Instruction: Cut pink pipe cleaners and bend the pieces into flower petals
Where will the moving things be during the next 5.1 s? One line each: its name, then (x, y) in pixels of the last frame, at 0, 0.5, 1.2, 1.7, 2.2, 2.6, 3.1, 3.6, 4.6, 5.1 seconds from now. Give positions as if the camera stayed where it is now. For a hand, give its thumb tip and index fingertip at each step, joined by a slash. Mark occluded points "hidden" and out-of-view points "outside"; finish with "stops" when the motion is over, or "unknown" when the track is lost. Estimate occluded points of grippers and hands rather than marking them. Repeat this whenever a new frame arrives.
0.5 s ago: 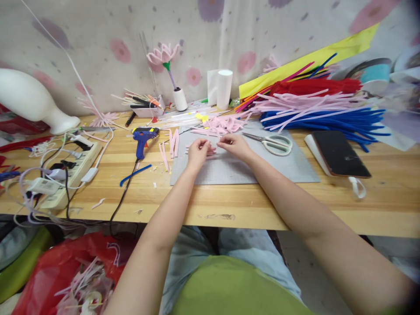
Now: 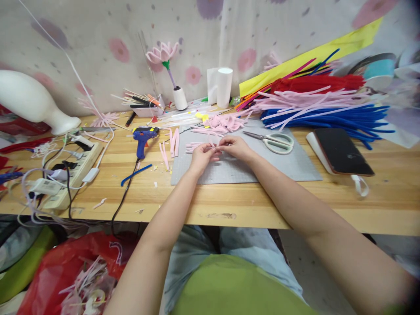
pink pipe cleaner piece: (215, 143) (216, 142) (222, 148) (224, 146) (225, 146) (226, 149) (226, 148) (208, 156) hidden hidden
pink pipe cleaner piece: hidden hidden hidden hidden hidden hidden hidden (212, 133) (219, 137) (216, 142)
left hand: (219, 147)/(217, 146) (220, 151)/(220, 149) (226, 158)/(224, 153) (226, 155)/(216, 148) (229, 154)/(216, 150) (231, 156)/(217, 151) (225, 154)/(216, 148) (195, 149)/(199, 145) (202, 145)/(205, 144) (207, 147)/(209, 146)
right hand: (215, 148)/(220, 148) (217, 144)/(221, 147) (221, 140)/(223, 144) (223, 137)/(225, 139) (223, 138)/(223, 139) (223, 140)/(227, 140) (227, 138)/(232, 138) (225, 139)/(223, 138) (232, 132)/(229, 130) (228, 136)/(224, 135)

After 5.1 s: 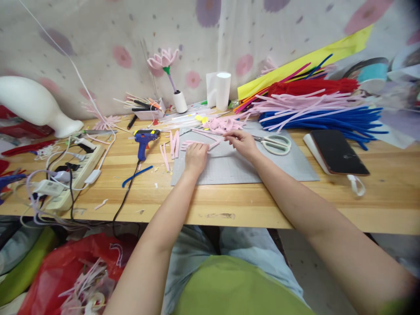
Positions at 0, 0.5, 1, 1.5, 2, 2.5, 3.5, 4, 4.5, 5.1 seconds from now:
pink pipe cleaner piece: (216, 144) (214, 135) (215, 149) (219, 144) (224, 147) (222, 146) (225, 150) (224, 152) (224, 152) hidden
left hand: (207, 148)/(209, 148) (206, 145)/(209, 146) (218, 152)/(219, 154) (222, 157)/(222, 162) (223, 157)/(223, 161) (225, 156)/(222, 160) (227, 158)/(225, 162) (202, 151)/(201, 150) (205, 147)/(206, 147) (210, 143)/(208, 145)
right hand: (227, 137)/(224, 137) (227, 143)/(227, 145) (216, 150)/(218, 150) (218, 146)/(220, 148) (225, 139)/(230, 140) (223, 139)/(220, 139) (225, 140)/(225, 141) (229, 142)/(228, 135) (221, 142)/(218, 141) (215, 145)/(217, 145)

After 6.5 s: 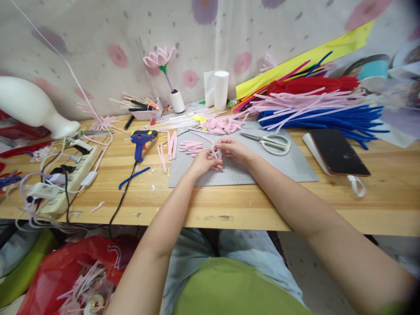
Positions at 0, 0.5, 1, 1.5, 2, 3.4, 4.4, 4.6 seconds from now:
pink pipe cleaner piece: (203, 136) (203, 136) (203, 136) (203, 136) (203, 136) (208, 142) (212, 137) (212, 139)
left hand: (223, 162)/(221, 154) (221, 156)/(212, 145) (220, 154)/(209, 147) (221, 156)/(215, 149) (223, 157)/(215, 150) (208, 153)/(209, 144) (208, 147)/(213, 148) (212, 149)/(216, 150)
right hand: (214, 147)/(217, 150) (219, 140)/(224, 141) (223, 133)/(224, 134) (219, 141)/(217, 141) (218, 141)/(222, 143) (216, 141)/(217, 138) (218, 147)/(220, 148) (214, 150)/(218, 151)

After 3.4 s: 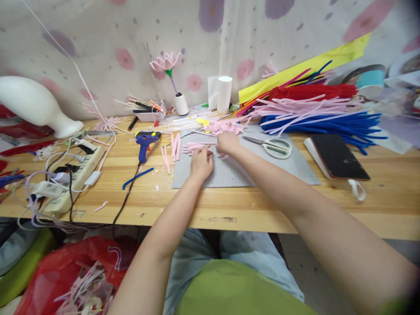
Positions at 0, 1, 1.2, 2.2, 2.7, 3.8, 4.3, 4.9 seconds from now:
pink pipe cleaner piece: (211, 144) (216, 140) (216, 142) (224, 154) (227, 152) (225, 154) stops
left hand: (211, 155)/(212, 147) (212, 150)/(216, 150) (215, 151)/(219, 153) (228, 161)/(227, 154) (228, 158)/(221, 154) (229, 161)/(222, 156) (230, 161)/(222, 156) (210, 156)/(209, 154)
right hand: (219, 143)/(219, 141) (221, 149)/(223, 151) (218, 152)/(221, 153) (224, 142)/(226, 146) (225, 137)/(228, 144) (225, 144)/(224, 144) (226, 142)/(227, 144) (222, 138)/(220, 138)

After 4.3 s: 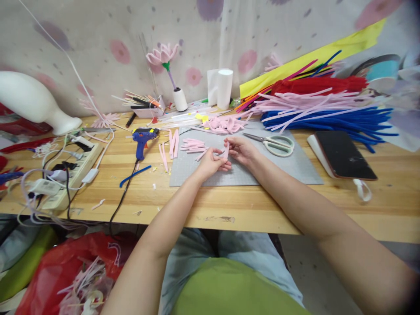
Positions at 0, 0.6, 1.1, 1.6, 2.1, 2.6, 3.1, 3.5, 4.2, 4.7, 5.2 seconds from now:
pink pipe cleaner piece: hidden (205, 130) (205, 130) (212, 142) (216, 143) (214, 143) (216, 148) (220, 152) stops
left hand: (229, 159)/(221, 153) (209, 154)/(208, 152) (201, 153)/(200, 147) (198, 145)/(200, 138) (217, 152)/(217, 149) (220, 153)/(219, 150) (222, 156)/(220, 154) unknown
right hand: (225, 139)/(226, 141) (222, 135)/(219, 135) (214, 131)/(213, 129) (224, 144)/(223, 142) (216, 149)/(218, 149) (213, 147)/(216, 145) (216, 145)/(218, 147) (219, 143)/(220, 144) (216, 142)/(215, 143) (217, 142)/(216, 144) (218, 142)/(221, 142)

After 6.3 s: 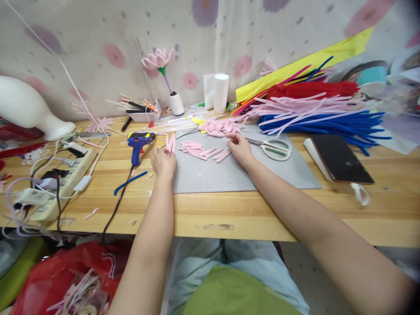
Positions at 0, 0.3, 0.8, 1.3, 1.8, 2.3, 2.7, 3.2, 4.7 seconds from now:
long folded pink pipe cleaner: (169, 143) (168, 144) (167, 132) (208, 153) (218, 136) (217, 138) (213, 139) (211, 136) (203, 140)
left hand: (170, 153)/(169, 151) (169, 154)/(169, 153) (164, 144)/(161, 140) (200, 152)/(193, 143) (216, 159)/(210, 157) (211, 152)/(208, 154) (211, 156)/(210, 156) (210, 150)/(206, 155) (217, 156)/(212, 158)
right hand: (228, 143)/(226, 138) (228, 144)/(226, 140) (230, 144)/(226, 139) (218, 149)/(215, 145) (207, 150)/(214, 151) (207, 148)/(212, 149) (209, 148)/(212, 145) stops

